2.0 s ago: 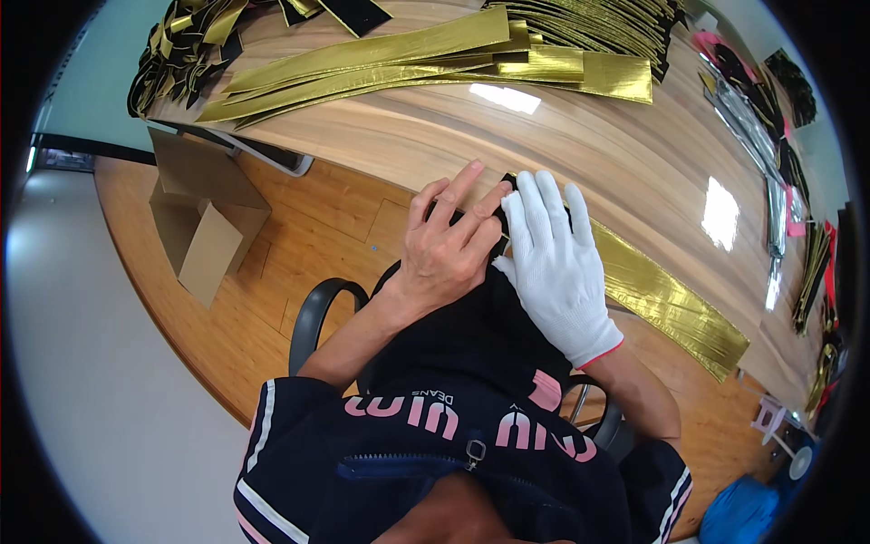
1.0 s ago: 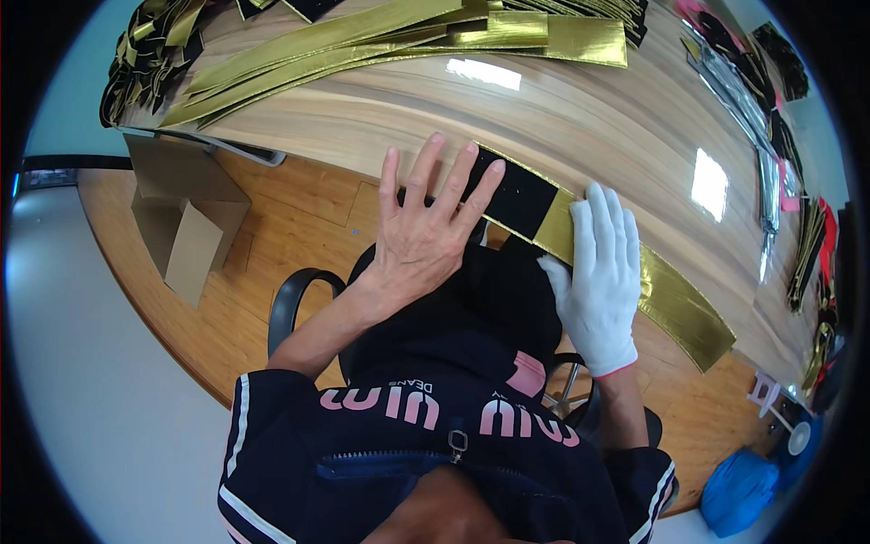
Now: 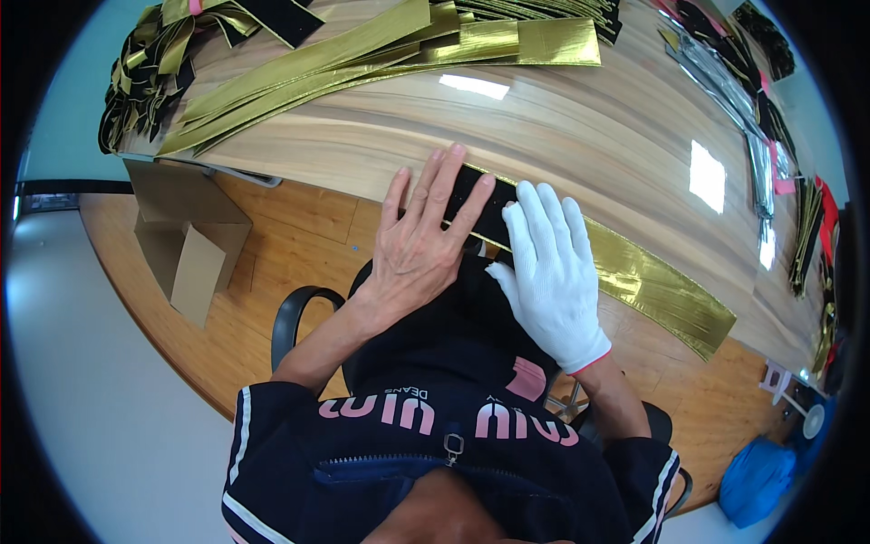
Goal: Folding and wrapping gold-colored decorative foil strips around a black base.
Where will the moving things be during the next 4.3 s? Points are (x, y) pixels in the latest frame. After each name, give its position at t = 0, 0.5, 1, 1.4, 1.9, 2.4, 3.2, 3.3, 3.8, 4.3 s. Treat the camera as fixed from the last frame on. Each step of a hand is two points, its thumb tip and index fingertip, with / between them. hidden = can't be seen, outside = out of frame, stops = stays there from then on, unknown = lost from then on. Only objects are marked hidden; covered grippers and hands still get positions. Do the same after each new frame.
gold foil strip with black backing: (578, 242) (591, 253) (593, 254) (594, 249) (541, 226) (537, 218) (542, 216) (541, 215) (542, 221) (532, 223)
left hand: (448, 229)/(486, 177) (445, 232)/(468, 170) (493, 243)/(533, 204) (492, 241)/(531, 197) (495, 248)/(531, 197) (488, 252)/(506, 179) (497, 250)/(531, 207) (496, 251)/(529, 207) (493, 249)/(529, 206) (475, 249)/(514, 201)
right hand: (502, 272)/(513, 206) (497, 268)/(509, 205) (525, 327)/(528, 312) (672, 337)/(685, 320) (606, 286)/(617, 267) (558, 255)/(567, 232) (559, 260)/(562, 239) (557, 259)/(560, 239) (556, 263)/(559, 240) (511, 265)/(562, 213)

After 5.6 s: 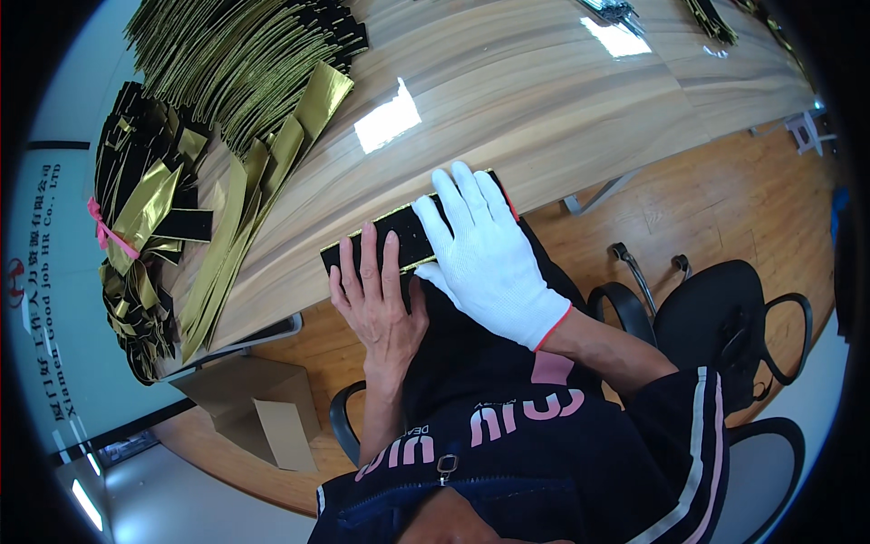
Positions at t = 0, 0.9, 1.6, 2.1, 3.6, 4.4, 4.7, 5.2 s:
gold foil strip with black backing: (222, 231) (222, 231) (222, 231) (222, 231) (222, 231) (222, 231) (225, 242) (248, 230)
left hand: (407, 283)/(388, 233) (409, 280)/(388, 234) (411, 280)/(397, 231) (410, 273)/(398, 231) (423, 262)/(395, 231) (433, 241)/(407, 215) (440, 244)/(412, 217) (416, 271)/(391, 242)
right hand: (423, 268)/(425, 200) (497, 250)/(483, 191) (531, 227)/(492, 196) (519, 219)/(493, 208) unknown

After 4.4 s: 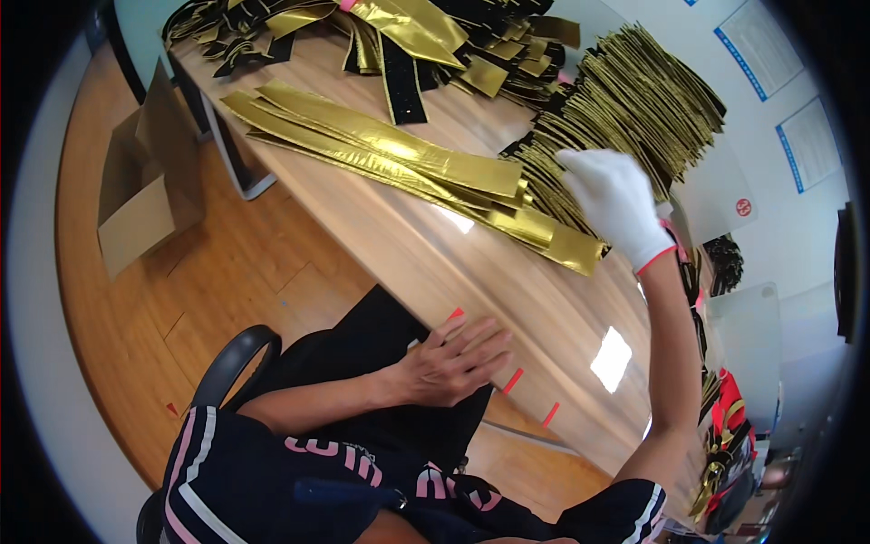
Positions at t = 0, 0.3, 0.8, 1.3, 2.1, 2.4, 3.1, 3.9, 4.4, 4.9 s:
gold foil strip with black backing: (394, 141) (390, 145) (447, 205) (477, 302) (482, 338) (481, 334) (501, 364) (509, 383) stops
left hand: (484, 377)/(505, 356) (485, 384)/(506, 362) (477, 389)/(504, 370) (484, 385)/(500, 351) (398, 303)/(396, 281) (425, 304)/(417, 280) (442, 331)/(421, 312) (433, 330)/(434, 322) (418, 340)/(441, 332) (404, 349)/(433, 338)
right hand: (574, 174)/(567, 152) (526, 198)/(509, 170) (586, 294)/(577, 282) (625, 409)/(610, 407) (482, 365)/(475, 324) (481, 350)/(479, 296) (468, 304)/(470, 295) (472, 303)/(469, 299) (477, 306)/(471, 307) (475, 312)/(470, 311)

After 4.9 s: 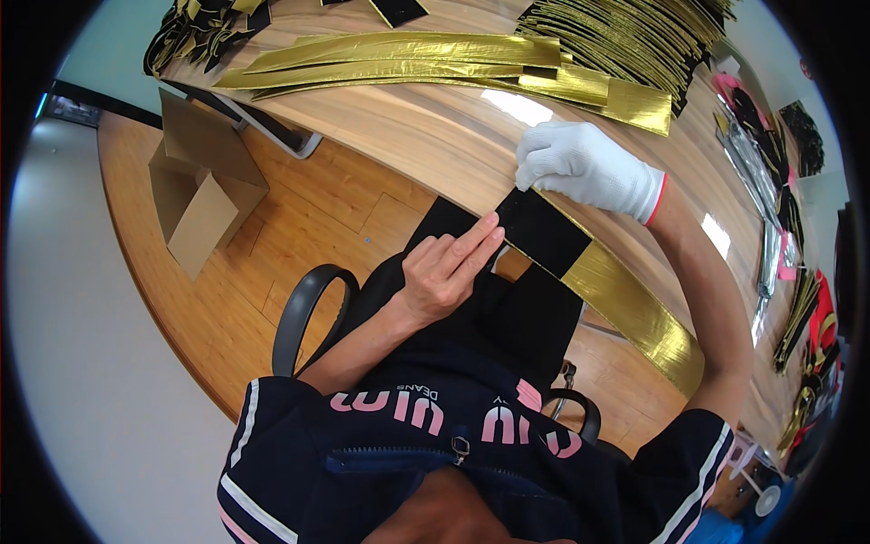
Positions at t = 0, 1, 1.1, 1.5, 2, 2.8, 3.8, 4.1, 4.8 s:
left hand: (469, 247)/(496, 228) (497, 242)/(537, 216) (499, 241)/(537, 215) (498, 246)/(533, 209) (499, 245)/(536, 202) (510, 240)/(532, 198) (477, 227)/(520, 190) (489, 241)/(529, 195) (543, 269)/(577, 230)
right hand: (537, 188)/(530, 187) (537, 175)/(526, 164) (553, 169)/(544, 157) (607, 246)/(598, 220) (606, 253)/(599, 221) (531, 307)/(553, 242) (527, 290)/(547, 229) (532, 285)/(548, 230) (616, 364)/(614, 350)

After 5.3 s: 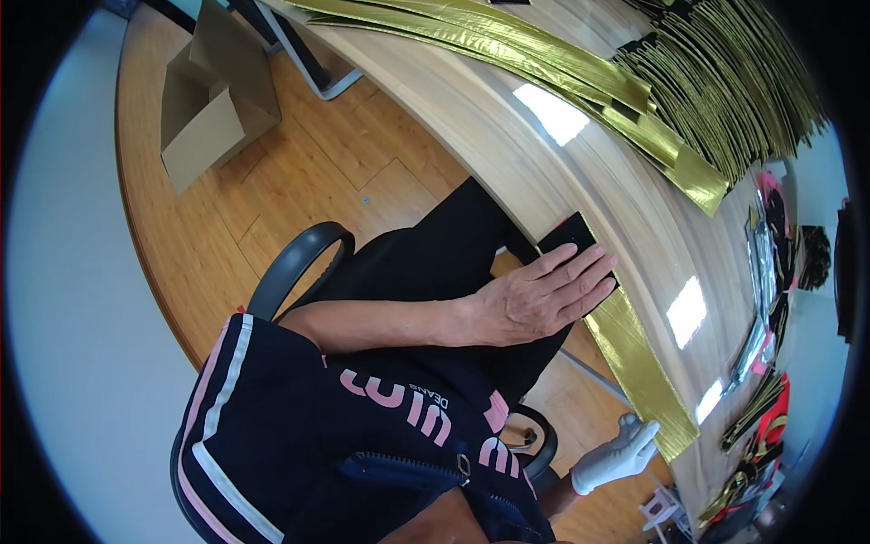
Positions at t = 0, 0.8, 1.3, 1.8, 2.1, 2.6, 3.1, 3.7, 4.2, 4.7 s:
gold foil strip with black backing: (621, 337) (623, 340) (597, 293) (598, 302) (594, 302) (592, 301) (594, 300) (590, 294) (592, 298) (598, 303)
left hand: (570, 307)/(608, 277) (564, 304)/(607, 280) (553, 296)/(587, 273) (543, 299)/(598, 258) (540, 302)/(603, 290) (537, 298)/(599, 281) (541, 292)/(594, 279) (533, 286)/(593, 277) stops
right hand: (654, 427)/(646, 414) (649, 428)/(660, 421) (605, 351)/(645, 333) (578, 343)/(617, 317) (570, 339)/(614, 316) (571, 342)/(615, 317) (568, 337)/(618, 312) (577, 303)/(632, 289) (579, 322)/(640, 308) (602, 341)/(655, 328)

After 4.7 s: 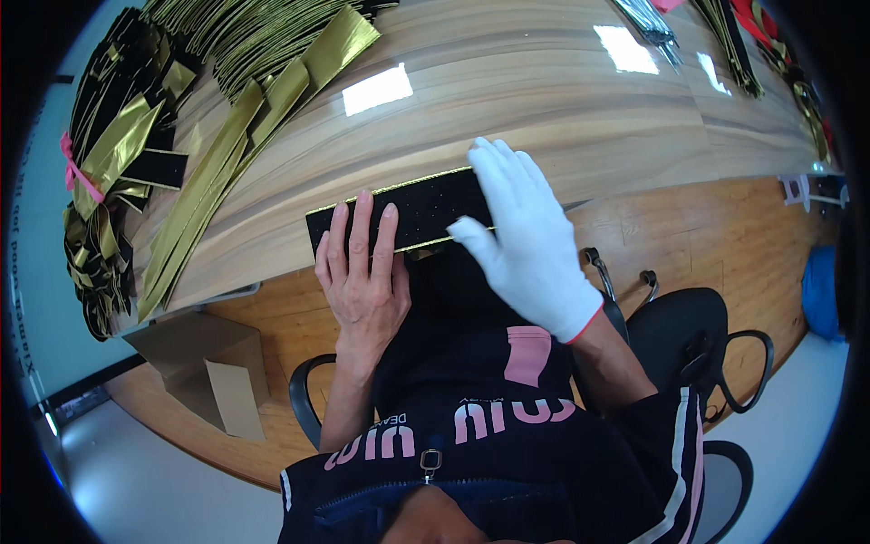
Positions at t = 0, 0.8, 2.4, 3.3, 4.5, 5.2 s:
gold foil strip with black backing: (204, 170) (204, 170) (204, 170) (204, 170) (314, 193) (373, 211)
left hand: (389, 257)/(389, 206) (391, 254)/(398, 206) (382, 214)/(369, 184) (389, 217)/(371, 181) (370, 237)/(336, 204) (443, 261)/(440, 233)
right hand: (462, 226)/(478, 153) (532, 218)/(503, 181) unknown

